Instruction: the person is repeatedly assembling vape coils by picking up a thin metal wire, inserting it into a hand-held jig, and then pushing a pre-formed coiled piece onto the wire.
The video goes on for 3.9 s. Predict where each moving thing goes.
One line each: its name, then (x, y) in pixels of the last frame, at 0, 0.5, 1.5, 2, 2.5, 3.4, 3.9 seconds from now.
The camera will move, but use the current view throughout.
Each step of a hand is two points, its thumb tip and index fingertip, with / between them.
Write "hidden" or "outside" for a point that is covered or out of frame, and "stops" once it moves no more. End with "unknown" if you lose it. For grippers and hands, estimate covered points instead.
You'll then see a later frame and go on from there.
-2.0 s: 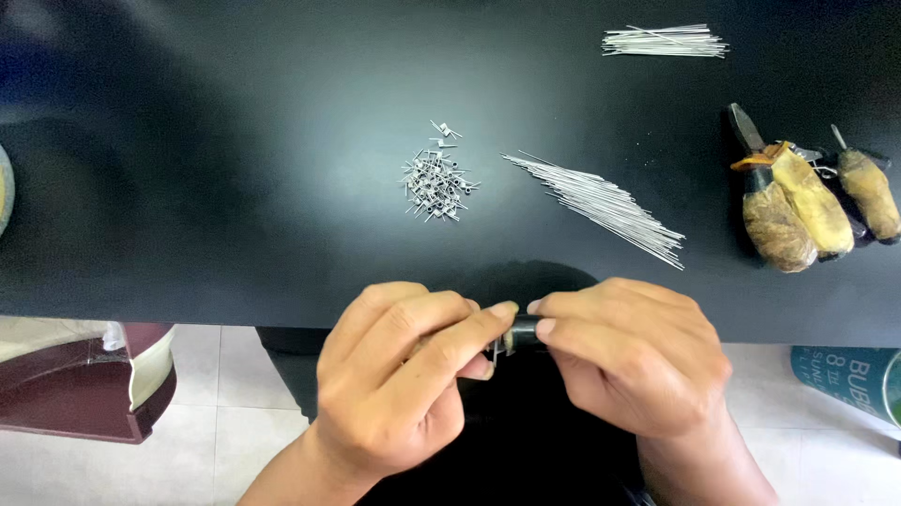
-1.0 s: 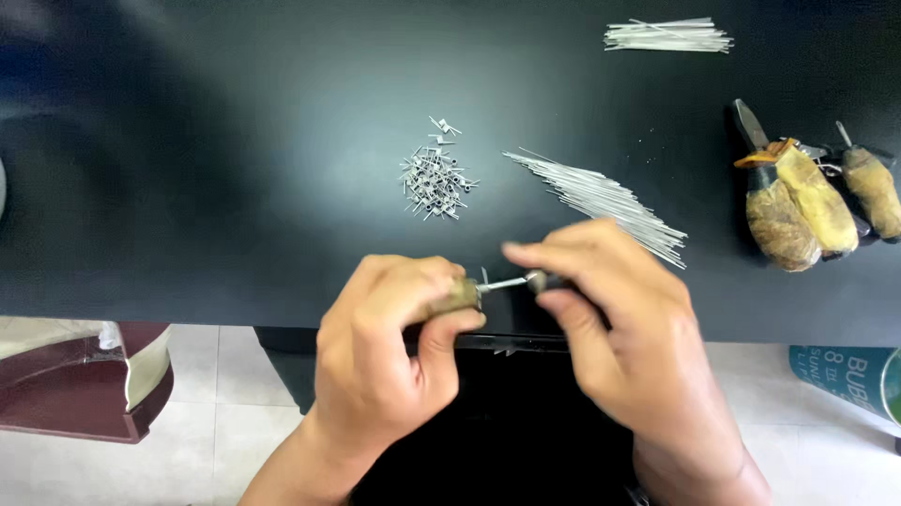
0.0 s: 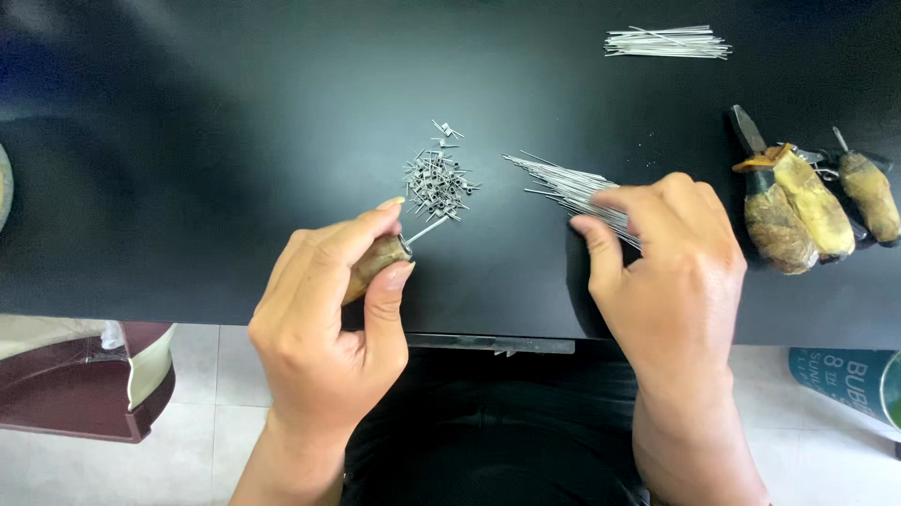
tape-wrapped coil jig with metal rod: (380, 257) (413, 299) (459, 381) (468, 378) (451, 336) (478, 359) (464, 367)
black cylindrical winding tool: hidden hidden hidden hidden (546, 330) (535, 350) (545, 353)
thin metal wire: hidden hidden (502, 391) (498, 379) (483, 286) (512, 409) (506, 386)
left hand: (390, 254)/(393, 213) (414, 303)/(435, 260) (469, 392)/(519, 328) (471, 396)/(513, 350) (456, 331)/(482, 299) (485, 360)/(504, 323) (486, 344)/(524, 338)
right hand: (581, 209)/(597, 204) (604, 196)/(608, 216) (513, 360)/(499, 392) (531, 349)/(514, 372) (537, 322)/(517, 313) (537, 378)/(549, 346) (574, 357)/(573, 376)

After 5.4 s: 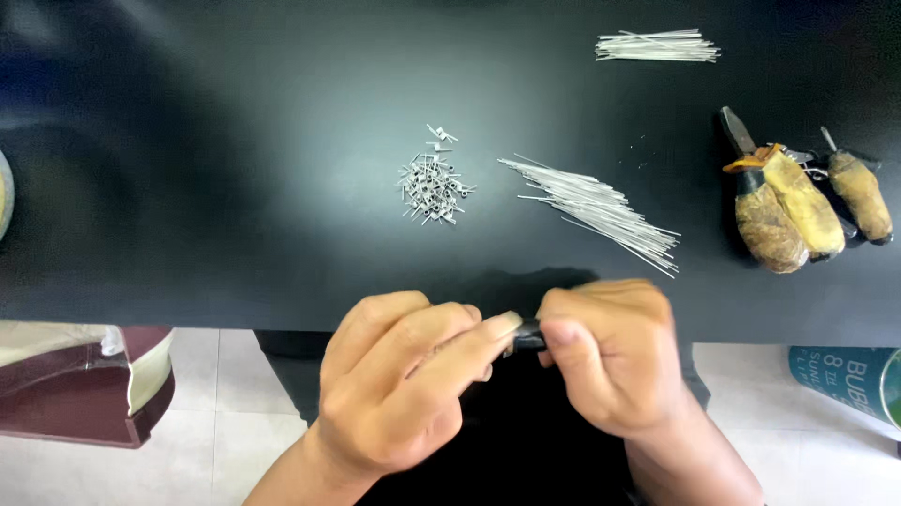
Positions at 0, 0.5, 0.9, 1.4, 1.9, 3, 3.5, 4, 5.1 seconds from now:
tape-wrapped coil jig with metal rod: (448, 349) (448, 334) (430, 274) (384, 234) (401, 310) (455, 385) (458, 393) (439, 352) (466, 360)
black cylindrical winding tool: (534, 335) (530, 330) (613, 249) (637, 254) (665, 259) hidden hidden (578, 300) (525, 352)
thin metal wire: hidden (502, 330) (454, 258) hidden hidden hidden hidden hidden hidden
thin metal wire: hidden hidden hidden hidden (597, 227) (503, 402) (500, 412) (479, 295) (495, 318)
left hand: (479, 313)/(504, 322) (460, 333)/(460, 377) (442, 268)/(443, 265) (397, 227)/(387, 220) (401, 317)/(426, 265) (470, 397)/(521, 328) (470, 409)/(525, 340) (436, 341)/(476, 321) (470, 359)/(498, 330)
right hand: (558, 319)/(557, 367) (549, 318)/(557, 365) (582, 252)/(581, 247) (599, 199)/(606, 215) (609, 215)/(601, 233) (493, 396)/(503, 403) (519, 401)/(510, 407) (567, 320)/(556, 291) (516, 354)/(503, 361)

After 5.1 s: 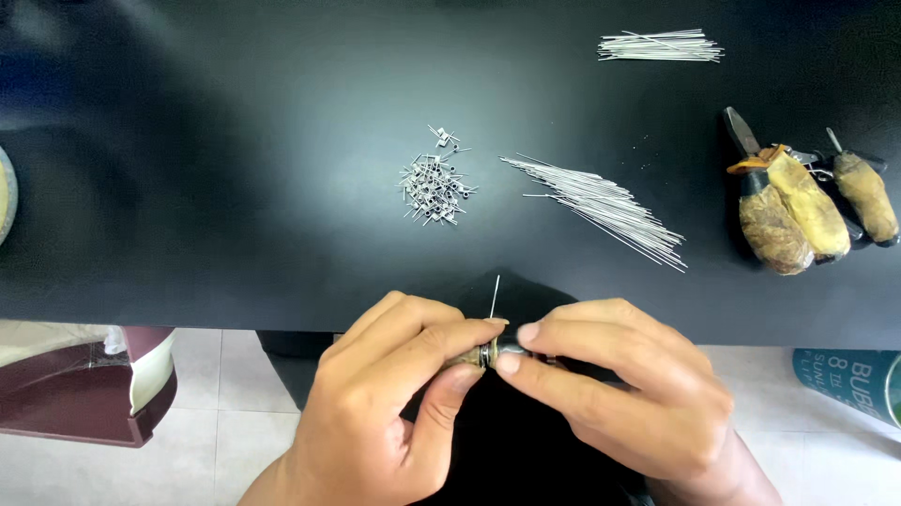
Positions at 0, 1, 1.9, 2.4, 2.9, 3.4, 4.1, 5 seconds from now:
tape-wrapped coil jig with metal rod: (463, 358) (465, 352) (448, 350) (443, 343) (445, 301) (426, 299) (396, 297) (453, 381)
black cylindrical winding tool: (524, 350) (531, 346) (531, 339) (534, 336) (545, 287) hidden hidden hidden
thin metal wire: (493, 316) (491, 312) (493, 353) (493, 344) (473, 293) hidden hidden hidden
left hand: (468, 357)/(496, 328) (464, 340)/(462, 363) (463, 321)/(498, 318) (464, 313)/(499, 304) (454, 312)/(436, 296) (404, 219)/(390, 215) (394, 294)/(418, 270) (464, 395)/(513, 329)
right hand: (514, 352)/(501, 359) (543, 371)/(537, 332) (542, 317)/(549, 337) (512, 348)/(526, 314) (540, 287)/(506, 253) (598, 199)/(605, 214) (605, 186)/(608, 209) (510, 382)/(502, 392)

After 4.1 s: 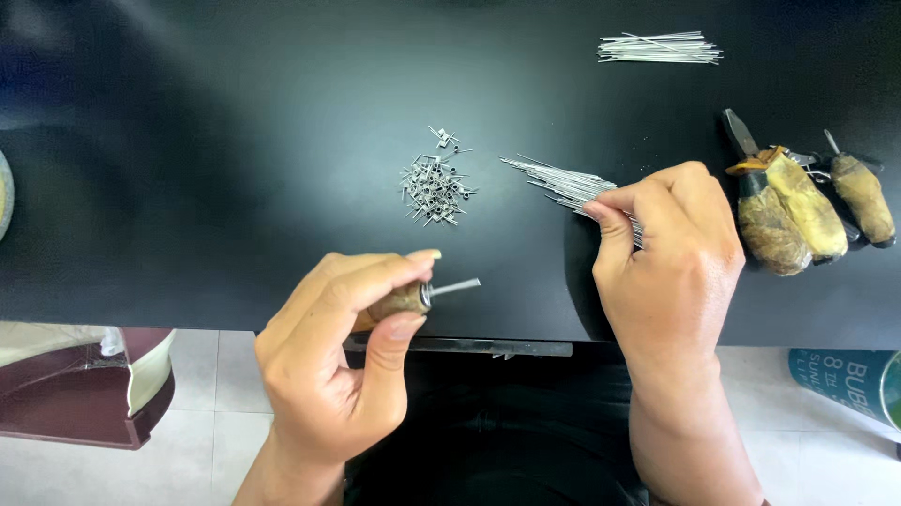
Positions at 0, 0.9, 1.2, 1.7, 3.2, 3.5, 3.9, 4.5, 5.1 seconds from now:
tape-wrapped coil jig with metal rod: (401, 299) (459, 384) (459, 387) (438, 343) (471, 372) (478, 379) (462, 375) (453, 351) (438, 344)
black cylindrical winding tool: hidden hidden hidden (586, 303) (529, 367) (535, 365) (550, 353) (540, 338) (529, 330)
thin metal wire: hidden (504, 401) (499, 403) (478, 281) (508, 316) (511, 418) (512, 395) (503, 366) (495, 341)
left hand: (401, 297)/(424, 272) (472, 398)/(519, 331) (472, 402)/(519, 334) (433, 331)/(470, 307) (470, 368)/(507, 340) (479, 378)/(499, 339) (500, 337)/(527, 336) (471, 327)/(512, 317) (456, 308)/(498, 312)
right hand: (607, 189)/(610, 211) (515, 384)/(507, 395) (534, 390)/(506, 399) (563, 318)/(560, 292) (571, 453)/(518, 398) (528, 394)/(550, 365) (578, 368)/(559, 368) (519, 396)/(538, 287) (523, 327)/(536, 322)

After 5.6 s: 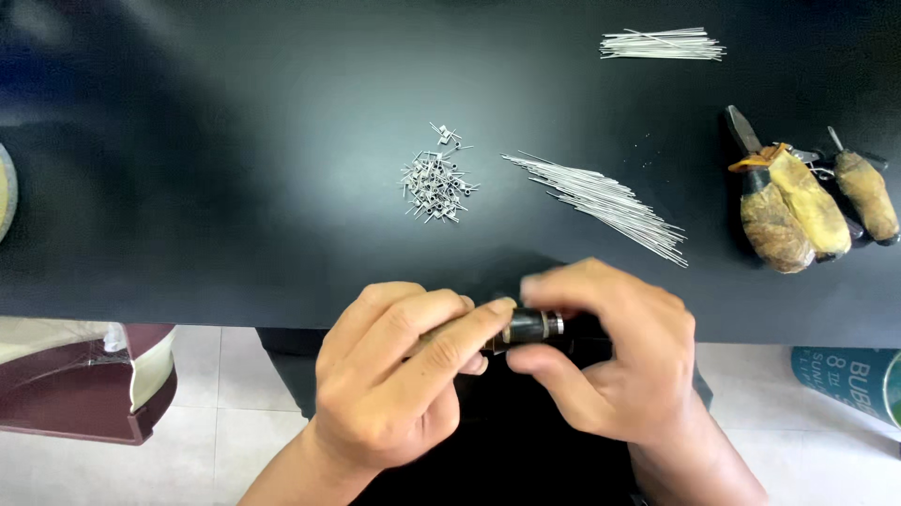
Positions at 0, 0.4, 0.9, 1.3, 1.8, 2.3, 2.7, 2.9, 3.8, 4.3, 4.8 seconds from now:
tape-wrapped coil jig with metal rod: (439, 340) (453, 330) (400, 243) (391, 243) (419, 307) (458, 362) (459, 376) (460, 379) (453, 333) (450, 343) (476, 360)
black cylindrical winding tool: (532, 326) (535, 324) (578, 301) (613, 283) (655, 261) hidden hidden hidden (554, 309) (550, 338) (532, 356)
thin metal wire: hidden hidden hidden hidden (586, 257) (506, 374) (502, 392) (499, 397) (480, 281) (485, 302) (513, 308)
left hand: (460, 308)/(503, 304) (447, 347)/(447, 384) (433, 232)/(418, 225) (394, 232)/(397, 206) (417, 309)/(446, 266) (468, 369)/(509, 307) (473, 388)/(522, 330) (477, 388)/(521, 333) (454, 332)/(480, 298) (456, 338)/(483, 320) (482, 364)/(504, 331)
right hand: (510, 356)/(532, 299) (556, 313)/(534, 359) (572, 220)/(593, 193) (606, 190)/(606, 207) (603, 237)/(623, 243) (504, 375)/(505, 369) (509, 383)/(504, 386) (517, 378)/(505, 384) (560, 299)/(530, 308) (546, 336)/(540, 345) (536, 362)/(524, 365)

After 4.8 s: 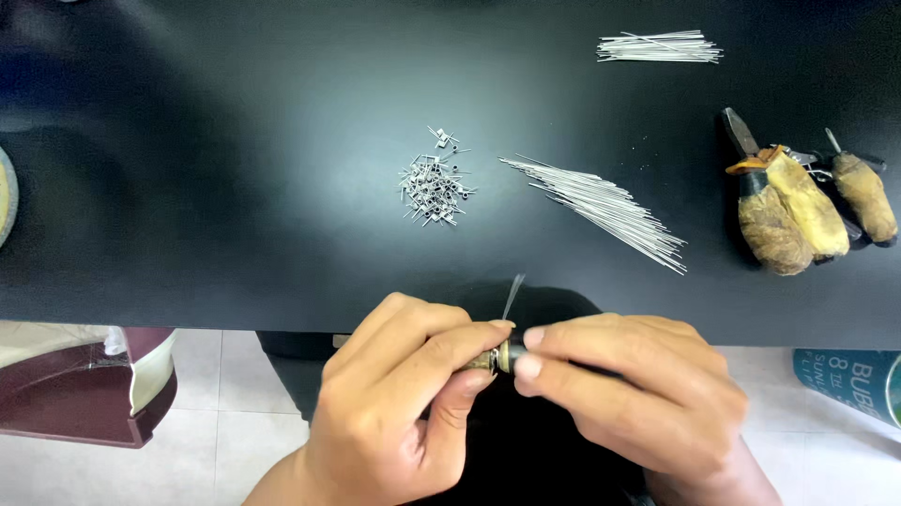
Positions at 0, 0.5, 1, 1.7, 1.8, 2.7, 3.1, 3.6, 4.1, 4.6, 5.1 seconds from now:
tape-wrapped coil jig with metal rod: (472, 361) (467, 358) (469, 344) (445, 347) (434, 342) (451, 329) (423, 268) (381, 240) (424, 329) (456, 371) (465, 380)
black cylindrical winding tool: (528, 357) (538, 350) (534, 338) (535, 334) (526, 325) (533, 324) (622, 248) (636, 263) (652, 280) hidden hidden
thin metal wire: (508, 309) (492, 317) (494, 309) (488, 336) (488, 341) (504, 324) (446, 248) hidden hidden hidden hidden
left hand: (477, 366)/(500, 333) (493, 346)/(484, 366) (473, 335)/(460, 362) (465, 320)/(509, 311) (462, 319)/(495, 307) (427, 339)/(453, 381) (445, 258)/(436, 247) (389, 230)/(381, 217) (419, 328)/(463, 291) (461, 383)/(509, 319) (459, 393)/(507, 354)
right hand: (532, 364)/(520, 366) (551, 376)/(538, 345) (548, 364)/(533, 331) (564, 320)/(550, 359) (517, 351)/(530, 290) (554, 304)/(537, 358) (591, 249)/(593, 250) (597, 200)/(599, 217) (590, 233)/(574, 251) (508, 364)/(503, 384) (526, 350)/(520, 365)

